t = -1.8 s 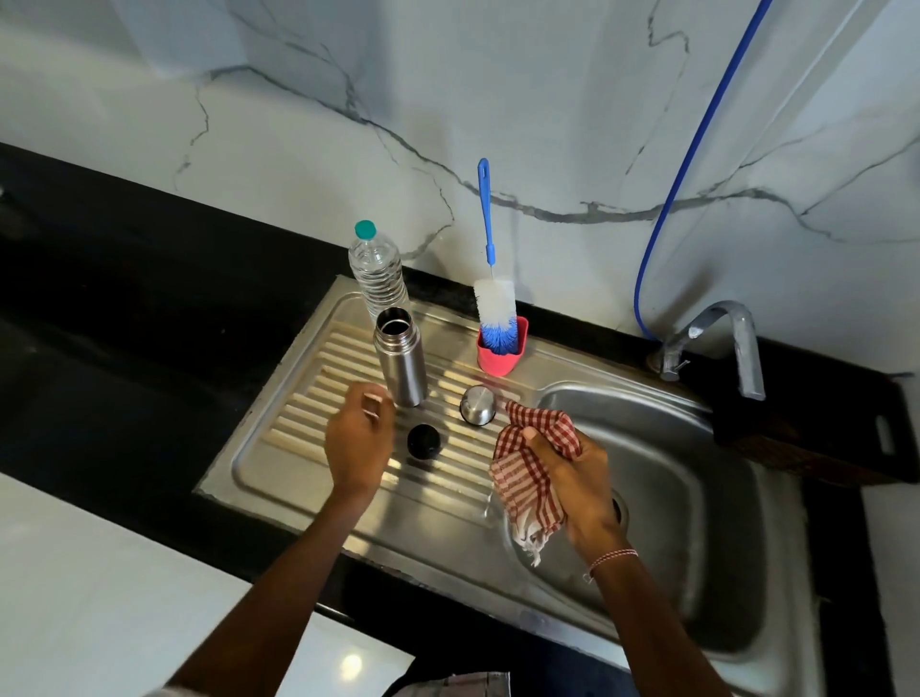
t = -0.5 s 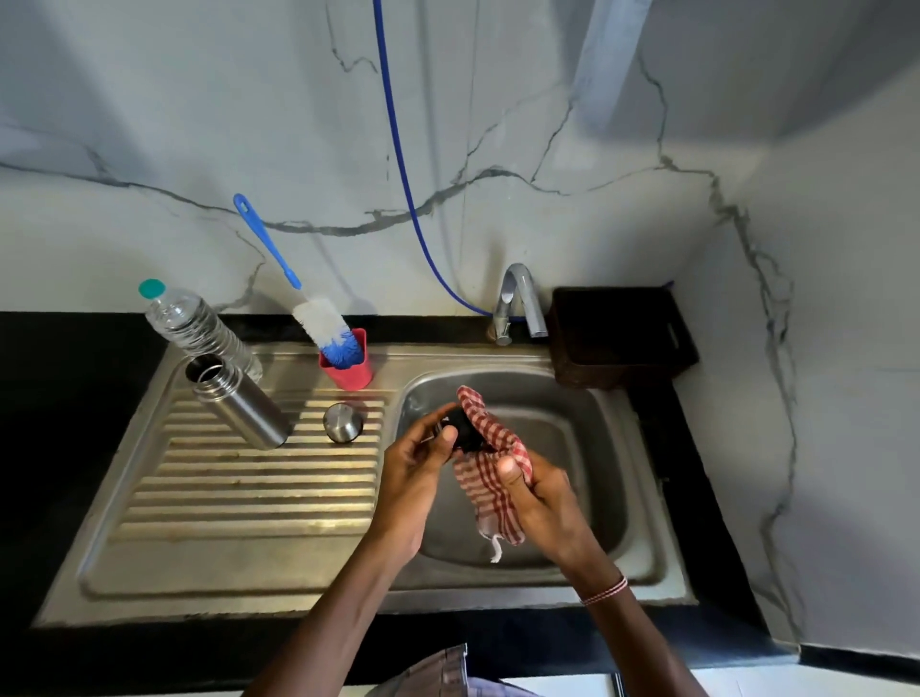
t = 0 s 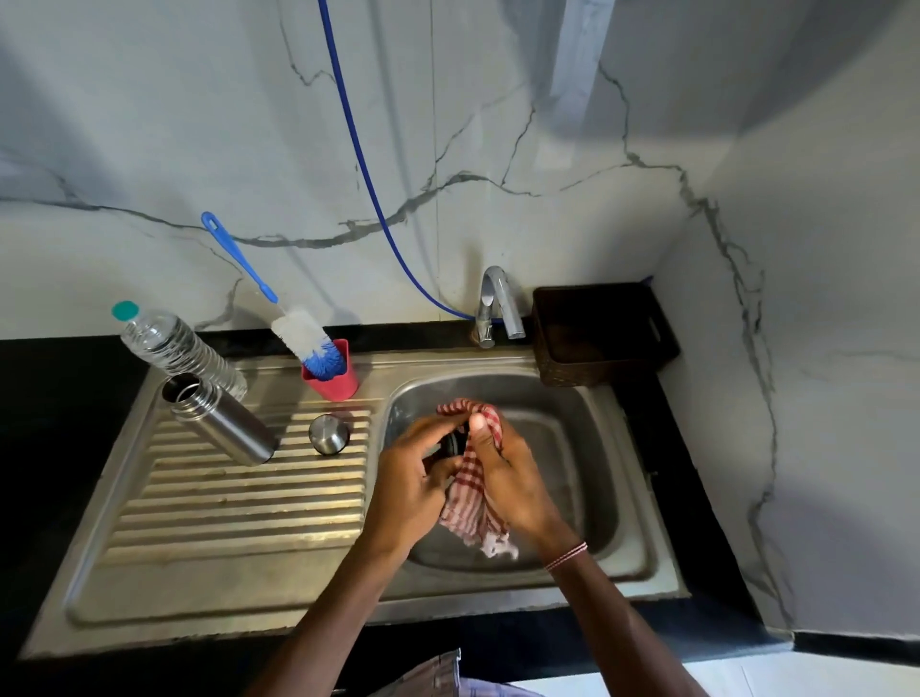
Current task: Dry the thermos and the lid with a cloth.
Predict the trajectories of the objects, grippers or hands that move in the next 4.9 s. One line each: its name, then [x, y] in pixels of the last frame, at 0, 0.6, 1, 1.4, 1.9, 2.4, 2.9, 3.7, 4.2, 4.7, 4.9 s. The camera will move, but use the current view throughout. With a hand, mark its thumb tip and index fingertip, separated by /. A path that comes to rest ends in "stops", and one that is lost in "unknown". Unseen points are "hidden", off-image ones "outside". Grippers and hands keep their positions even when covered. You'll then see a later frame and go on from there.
red and white checked cloth: [471, 481] [478, 490] [476, 447] [507, 506] [470, 460] [467, 462] [482, 450] [463, 459] [466, 458] [447, 424] [451, 448]
black thermos stopper: [450, 443] [458, 434] [462, 435] [463, 448] [456, 432] [458, 427] [466, 424] [442, 430] [442, 429] [423, 418] [426, 423]
left hand: [459, 457]/[469, 414] [458, 449]/[468, 409] [457, 429]/[466, 417] [440, 453]/[467, 419] [457, 440]/[460, 416] [466, 447]/[457, 408] [457, 438]/[451, 402] [452, 443]/[451, 408] [441, 445]/[447, 411] [437, 431]/[428, 393] [435, 440]/[425, 400]
right hand: [473, 414]/[454, 415] [493, 399]/[459, 425] [469, 435]/[475, 403] [485, 406]/[455, 443] [477, 427]/[471, 407] [480, 414]/[469, 411] [491, 435]/[484, 414] [464, 437]/[462, 391] [461, 410]/[461, 376] [445, 441]/[448, 387] [454, 452]/[454, 400]

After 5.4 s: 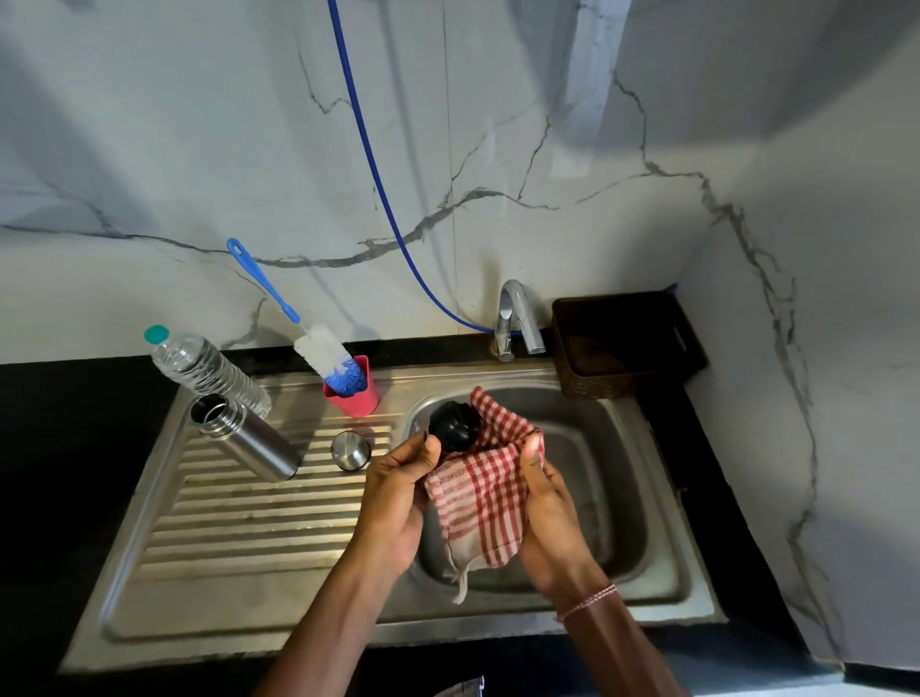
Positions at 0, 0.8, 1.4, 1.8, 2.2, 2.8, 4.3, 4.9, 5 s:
red and white checked cloth: [483, 489] [473, 445] [453, 442] [491, 503] [472, 496] [453, 472] [441, 516] stops
black thermos stopper: [454, 425] [455, 458] [444, 459] [445, 446] [436, 475] [437, 445] [315, 500] [327, 491] [327, 490]
left hand: [440, 446]/[449, 433] [455, 451]/[463, 462] [440, 461]/[450, 449] [442, 457]/[432, 415] [447, 450]/[440, 449] [422, 439]/[443, 445] [336, 507]/[313, 485] [339, 505]/[334, 468] [344, 504]/[329, 465]
right hand: [528, 441]/[487, 437] [486, 476]/[475, 422] [470, 468]/[458, 414] [500, 449]/[481, 453] [461, 464]/[454, 438] [460, 507]/[454, 455] [438, 489]/[436, 479] [438, 484]/[439, 477] [435, 480]/[437, 473]

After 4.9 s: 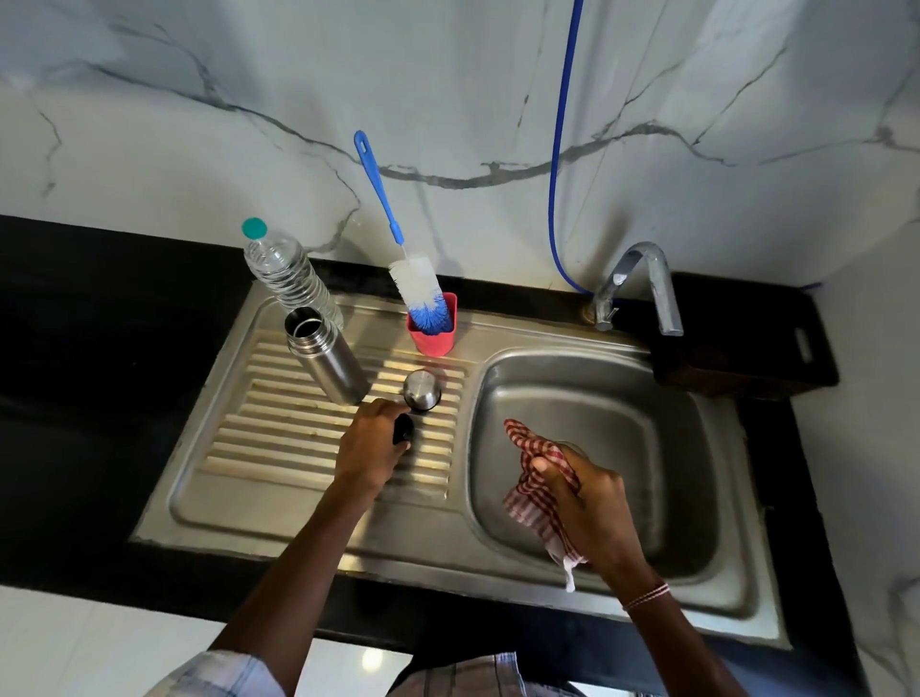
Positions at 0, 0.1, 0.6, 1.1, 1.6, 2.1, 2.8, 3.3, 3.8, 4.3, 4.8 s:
red and white checked cloth: [539, 493] [535, 490] [553, 492] [599, 486] [643, 438] [676, 448] [645, 467] [643, 476] [647, 485] [651, 437] [658, 445]
steel thermos cup lid: [421, 389] [421, 389] [426, 391] [493, 377] [576, 398] [601, 398] [615, 414] [613, 416] [613, 425] [606, 399] [620, 397]
left hand: [409, 444]/[408, 406] [414, 445]/[404, 402] [440, 411]/[417, 368] [509, 392]/[494, 365] [569, 382]/[571, 388] [595, 400]/[592, 397] [597, 416]/[620, 411] [595, 426]/[607, 413] [594, 436]/[607, 424] [593, 413]/[587, 408] [607, 407]/[608, 407]
right hand: [543, 457]/[537, 447] [541, 453]/[535, 443] [558, 466]/[550, 455] [624, 451]/[602, 450] [651, 450]/[660, 401] [680, 468]/[697, 423] [662, 395]/[642, 400] [653, 389]/[633, 399] [655, 393]/[628, 408] [685, 401]/[643, 400] [671, 438]/[643, 429]

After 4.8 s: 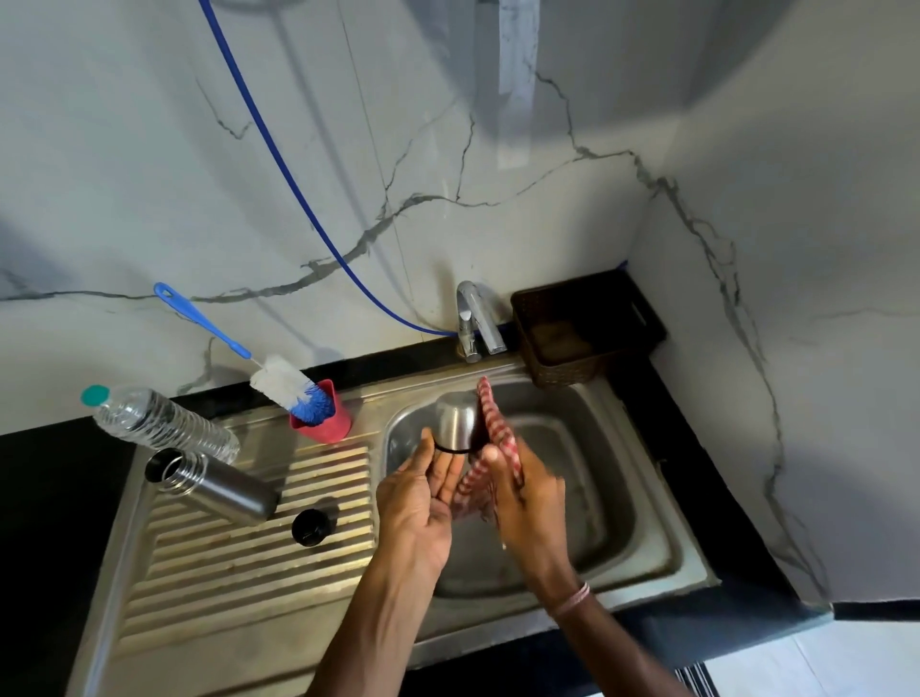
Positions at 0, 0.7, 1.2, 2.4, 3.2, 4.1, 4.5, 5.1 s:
red and white checked cloth: [489, 453] [456, 450] [483, 494] [460, 467] [481, 488] [448, 519] [436, 539] [442, 537]
steel thermos cup lid: [456, 423] [450, 448] [446, 466] [437, 460] [442, 451] [412, 452] [363, 490] [313, 462]
left hand: [442, 437]/[446, 436] [451, 476]/[452, 464] [445, 477]/[441, 466] [434, 468]/[437, 459] [428, 484]/[430, 458] [395, 484]/[389, 464] [345, 510]/[351, 497] [337, 466]/[313, 457]
right hand: [489, 444]/[480, 443] [462, 480]/[446, 438] [463, 445]/[455, 421] [464, 482]/[454, 436] [441, 419]/[436, 427] [446, 450]/[426, 480] [438, 472]/[422, 507] [440, 476]/[431, 500]

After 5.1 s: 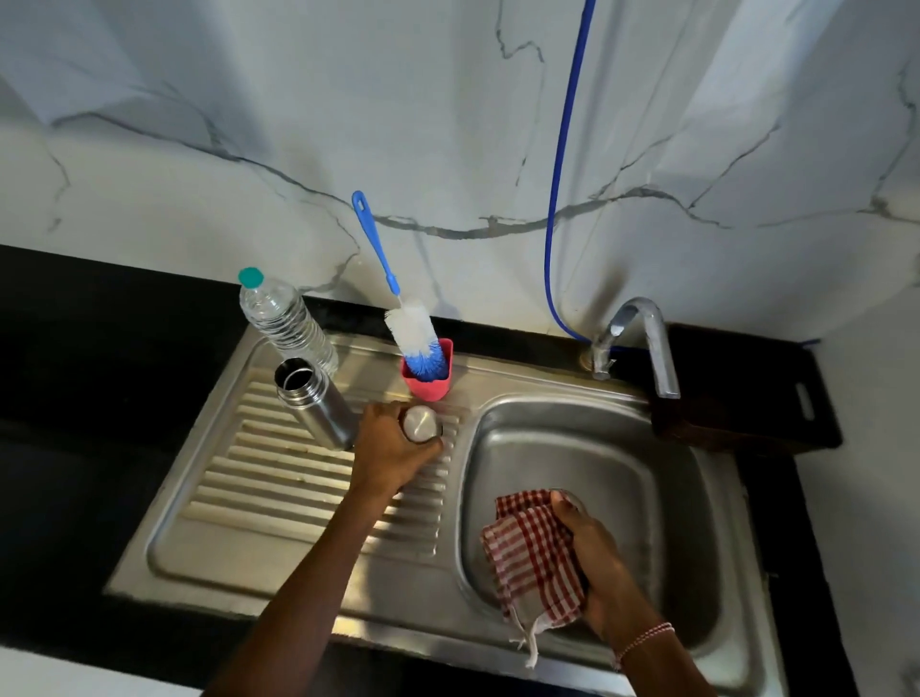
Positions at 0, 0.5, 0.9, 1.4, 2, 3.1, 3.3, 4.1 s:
red and white checked cloth: [532, 563] [550, 569] [548, 552] [554, 532] [561, 501] [594, 514] [629, 519] [758, 366]
left hand: [445, 441]/[419, 417] [446, 437]/[422, 408] [454, 426]/[440, 410] [570, 490]/[549, 493] [552, 433]/[539, 429] [593, 491]/[595, 476] [619, 483]/[623, 472] [700, 422]/[679, 376]
right hand: [551, 500]/[528, 518] [576, 508]/[548, 524] [563, 497]/[550, 502] [542, 506]/[579, 476] [616, 522]/[608, 511] [654, 506]/[659, 476] [676, 514]/[651, 499] [796, 363]/[788, 356]

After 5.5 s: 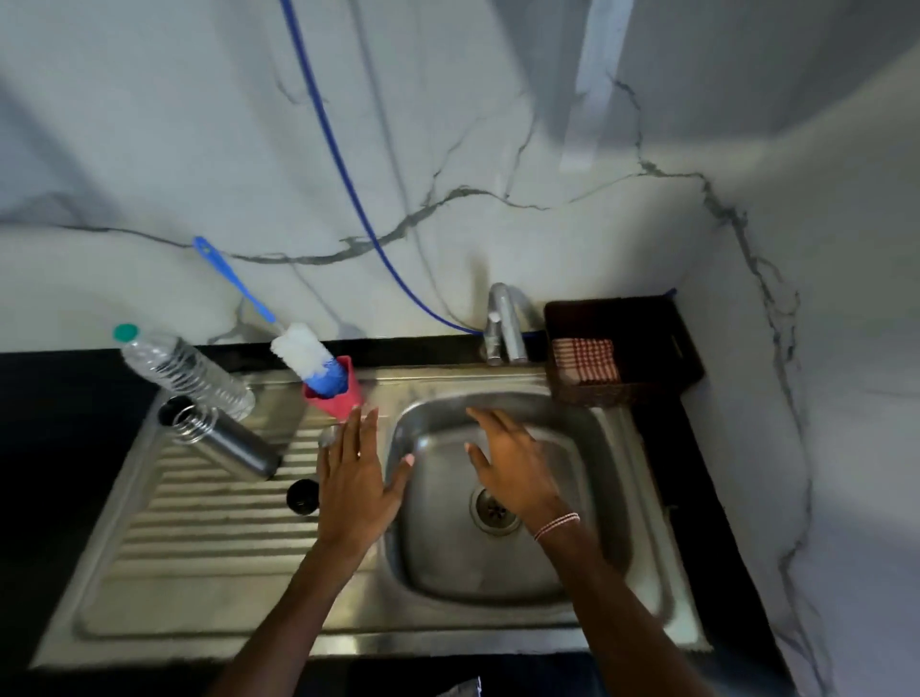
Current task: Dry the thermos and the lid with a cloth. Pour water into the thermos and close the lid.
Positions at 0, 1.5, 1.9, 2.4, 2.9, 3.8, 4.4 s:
clear plastic water bottle: [184, 372] [150, 369] [150, 359] [67, 274] [347, 395] [426, 500] [404, 504]
teal bottle cap: [125, 333] [112, 330] [113, 314] [12, 184] [339, 304] [452, 403] [421, 423]
left hand: [409, 456]/[371, 415] [180, 389]/[155, 359] [176, 365]/[151, 343] [141, 294]/[64, 238] [389, 414]/[352, 352] [467, 515]/[443, 434] [443, 524]/[415, 442]
right hand: [471, 446]/[473, 408] [133, 379]/[139, 336] [124, 361]/[139, 323] outside/[35, 198] [317, 327]/[362, 294] [431, 396]/[478, 396] [436, 433]/[412, 399]

